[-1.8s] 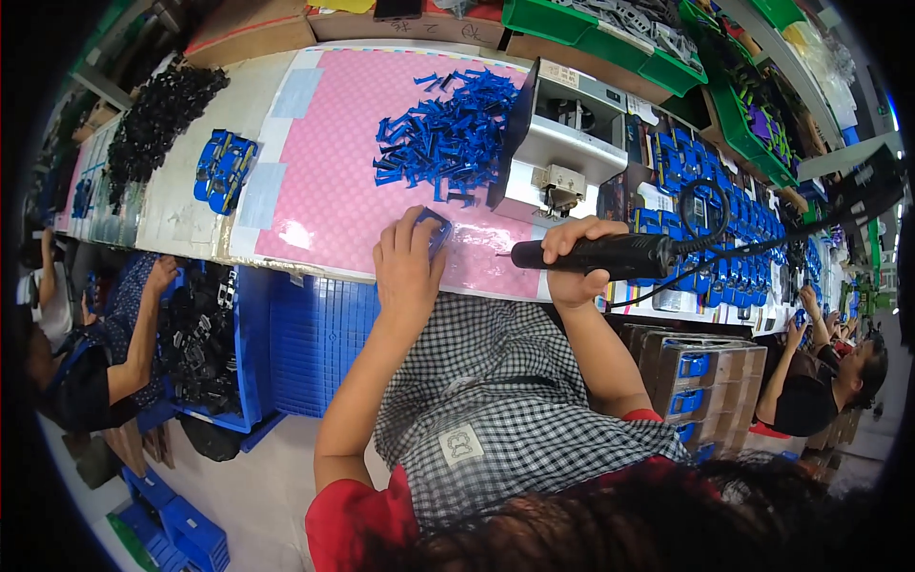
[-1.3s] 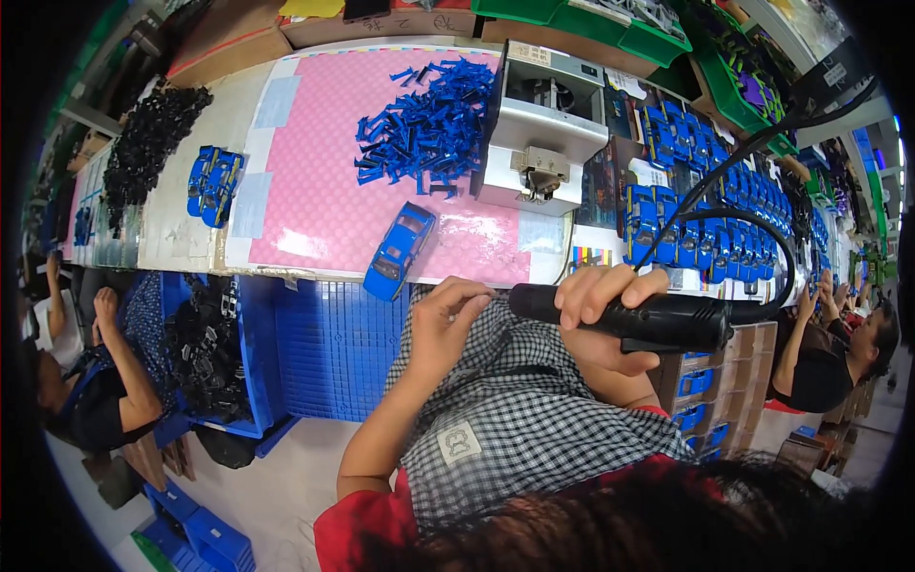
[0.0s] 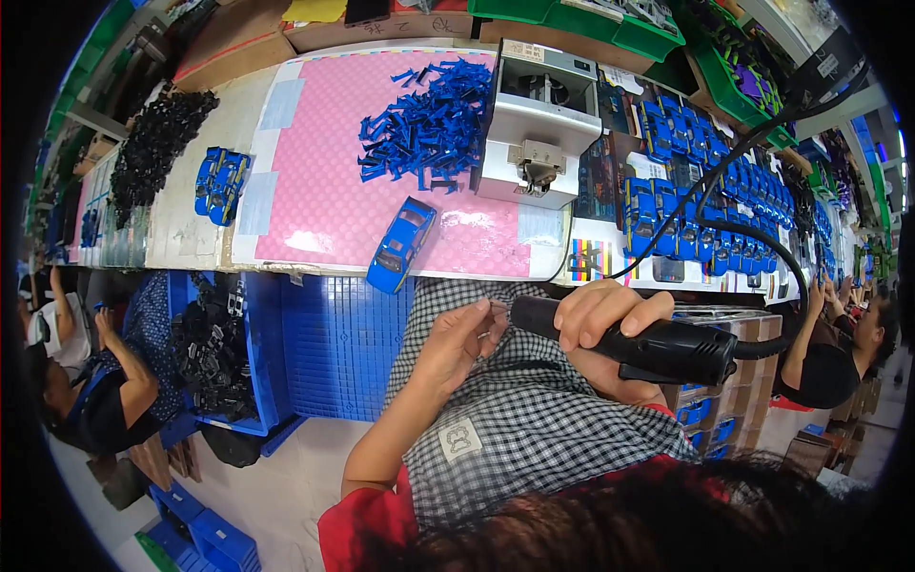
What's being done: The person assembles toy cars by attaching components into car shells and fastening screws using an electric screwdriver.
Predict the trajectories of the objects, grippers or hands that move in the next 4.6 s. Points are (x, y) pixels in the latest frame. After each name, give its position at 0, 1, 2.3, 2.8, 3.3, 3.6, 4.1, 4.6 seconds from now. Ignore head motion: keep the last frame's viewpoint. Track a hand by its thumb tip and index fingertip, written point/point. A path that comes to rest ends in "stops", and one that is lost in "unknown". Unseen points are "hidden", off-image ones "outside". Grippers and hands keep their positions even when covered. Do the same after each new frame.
black electric screwdriver: (629, 339) (640, 295) (555, 245) (534, 257) (623, 257) (613, 255) (622, 260) (627, 259)
blue toy car shell: (400, 245) (441, 281) (470, 308) (467, 303) (279, 182) (224, 163) stops
left hand: (480, 303)/(503, 311) (431, 272)/(434, 251) (451, 291)/(485, 289) (446, 288)/(480, 288) (296, 206)/(270, 179) (233, 174)/(217, 154) outside outside
right hand: (648, 413)/(635, 327) (662, 376)/(646, 274) (538, 280)/(536, 226) (528, 304)/(504, 242) (630, 271)/(619, 231) (607, 280)/(604, 236) (621, 297)/(615, 245) (636, 296)/(625, 248)

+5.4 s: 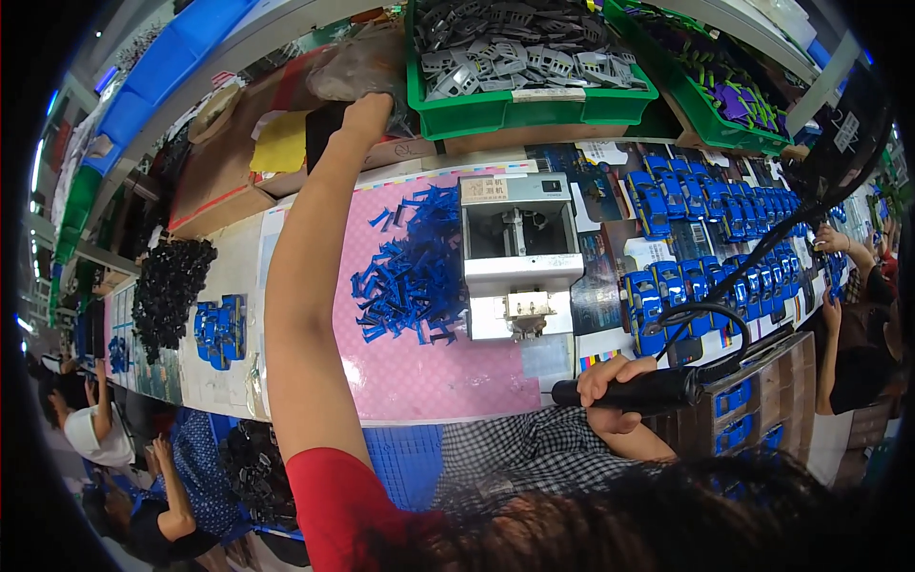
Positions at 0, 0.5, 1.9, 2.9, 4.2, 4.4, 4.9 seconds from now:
black electric screwdriver: (629, 390) (626, 399) (721, 453) (668, 448) (617, 434) stops
handful of small black screws: hidden (342, 115) (468, 353) stops
left hand: (377, 112)/(381, 111) (372, 101)/(368, 95) (607, 347)/(626, 319) (468, 433)/(449, 374) (412, 353)/(415, 345) stops
right hand: (634, 428)/(625, 374) (629, 436)/(625, 381) (721, 489)/(728, 432) (667, 485)/(668, 422) (596, 471)/(611, 417) stops

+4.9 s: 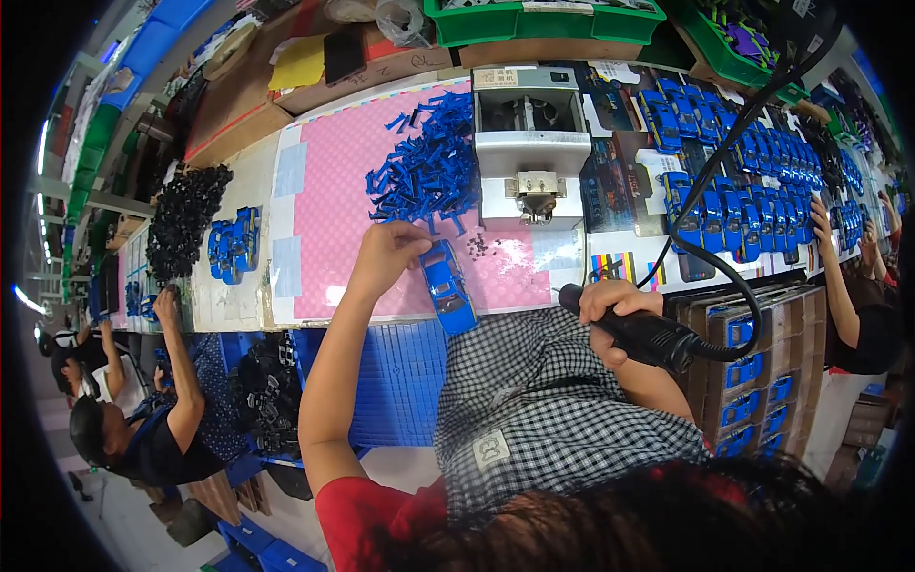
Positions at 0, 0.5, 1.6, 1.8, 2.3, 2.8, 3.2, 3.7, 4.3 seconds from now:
black electric screwdriver: (629, 327) (629, 325) (594, 271) (624, 316) (656, 361) (650, 369) (653, 374) (652, 375) (647, 380)
left hand: (425, 245)/(425, 240) (422, 241)/(423, 237) (510, 337)/(511, 316) (508, 327)/(510, 303) (513, 338)/(518, 328) (515, 345)/(522, 338) (515, 346)/(523, 342) (517, 346)/(523, 343) (511, 354)/(521, 343)
right hand: (603, 366)/(623, 308) (604, 364)/(623, 308) (604, 317)/(589, 243) (665, 376)/(636, 291) (693, 428)/(680, 346) (686, 431)/(665, 353) (684, 438)/(667, 361) (683, 442)/(667, 363) (673, 444)/(653, 377)

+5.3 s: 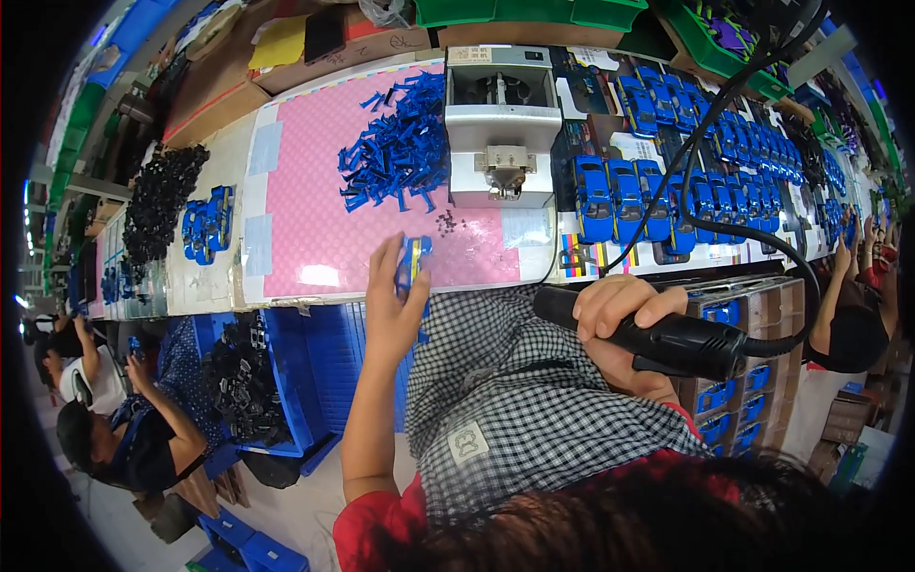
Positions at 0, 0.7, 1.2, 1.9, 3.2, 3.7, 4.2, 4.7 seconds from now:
black electric screwdriver: (643, 330) (552, 287) (524, 280) (510, 289) (677, 186) (534, 221) (565, 243) (604, 316)
blue toy car shell: (415, 283) (474, 333) (474, 337) (478, 339) (468, 314) (419, 270) (408, 267) (408, 277)
left hand: (420, 274)/(399, 236) (456, 301)/(480, 301) (459, 304)/(478, 294) (466, 306)/(479, 296) (451, 284)/(462, 264) (440, 274)/(428, 236) (436, 293)/(418, 261) (474, 320)/(474, 307)
right hand: (657, 408)/(645, 317) (568, 347)/(543, 262) (526, 332)/(514, 257) (500, 332)/(488, 267) (713, 281)/(722, 156) (524, 263)/(525, 196) (586, 298)/(564, 216) (659, 388)/(630, 294)

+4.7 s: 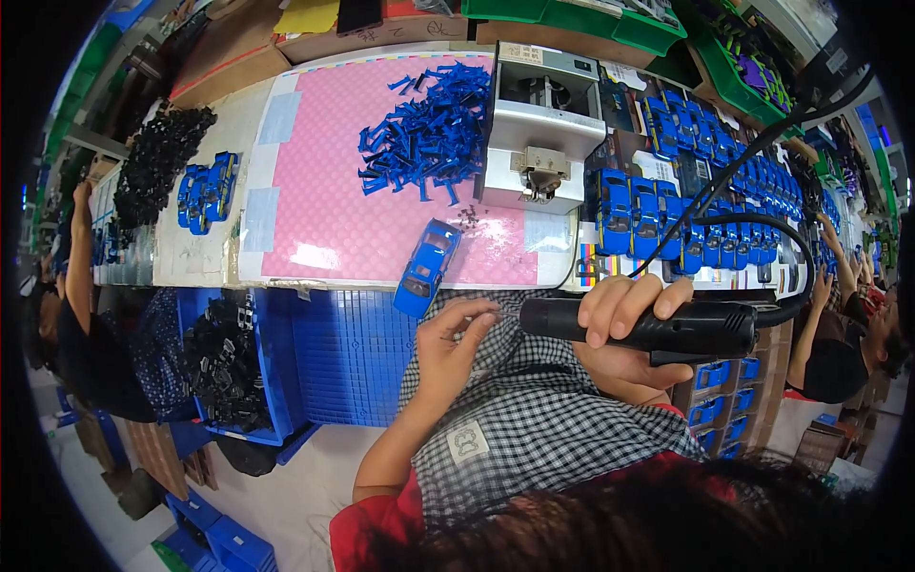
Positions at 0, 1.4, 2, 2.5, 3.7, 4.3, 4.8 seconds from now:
black electric screwdriver: (640, 325) (647, 360) (636, 369) (652, 340) (555, 259) (528, 285) (590, 259)
blue toy car shell: (426, 267) (426, 267) (426, 267) (434, 257) (480, 323) (484, 330) (483, 338)
left hand: (490, 318)/(492, 305) (499, 328)/(502, 321) (492, 326)/(498, 322) (453, 261)/(437, 220) (464, 283)/(486, 289) (470, 288)/(494, 295) (473, 302)/(485, 299)
right hand: (684, 395)/(666, 307) (671, 428)/(662, 346) (654, 435)/(649, 356) (668, 409)/(659, 321) (556, 304)/(544, 235) (521, 342)/(497, 282) (629, 298)/(594, 231)

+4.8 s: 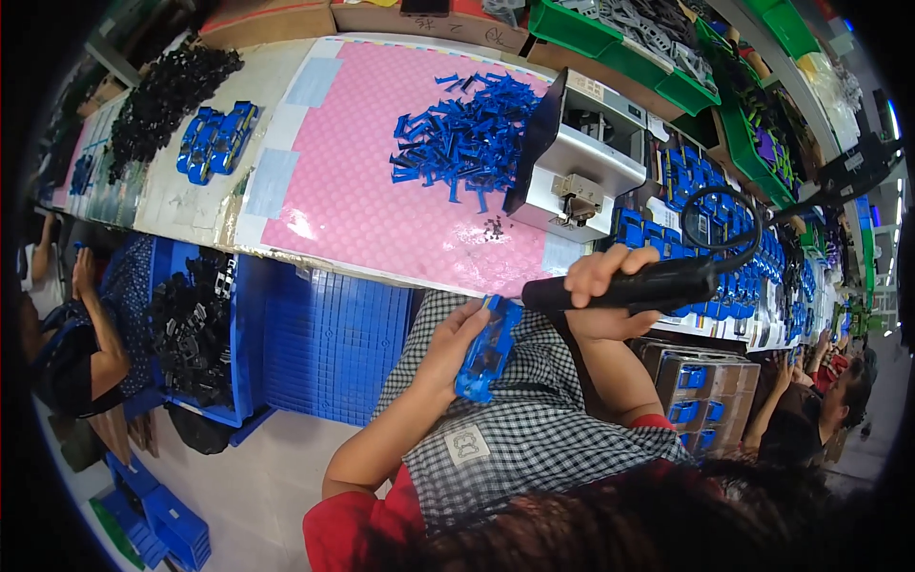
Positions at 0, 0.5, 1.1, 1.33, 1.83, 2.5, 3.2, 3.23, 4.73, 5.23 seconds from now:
black electric screwdriver: (625, 289) (639, 315) (654, 346) (658, 363) (653, 370) (608, 368) (650, 389) (649, 389) (671, 358) (632, 314)
blue toy car shell: (488, 347) (433, 240) (425, 251) (425, 251) (425, 251) (425, 251) (425, 251) (425, 251) (439, 257) (488, 324)
left hand: (485, 311)/(492, 309) (450, 246)/(448, 214) (509, 316)/(514, 304) (513, 324)/(517, 317) (509, 325)/(509, 314) (516, 344)/(517, 329) (505, 342)/(505, 336) (505, 343)/(505, 336) (441, 278)/(422, 235) (462, 307)/(491, 315)

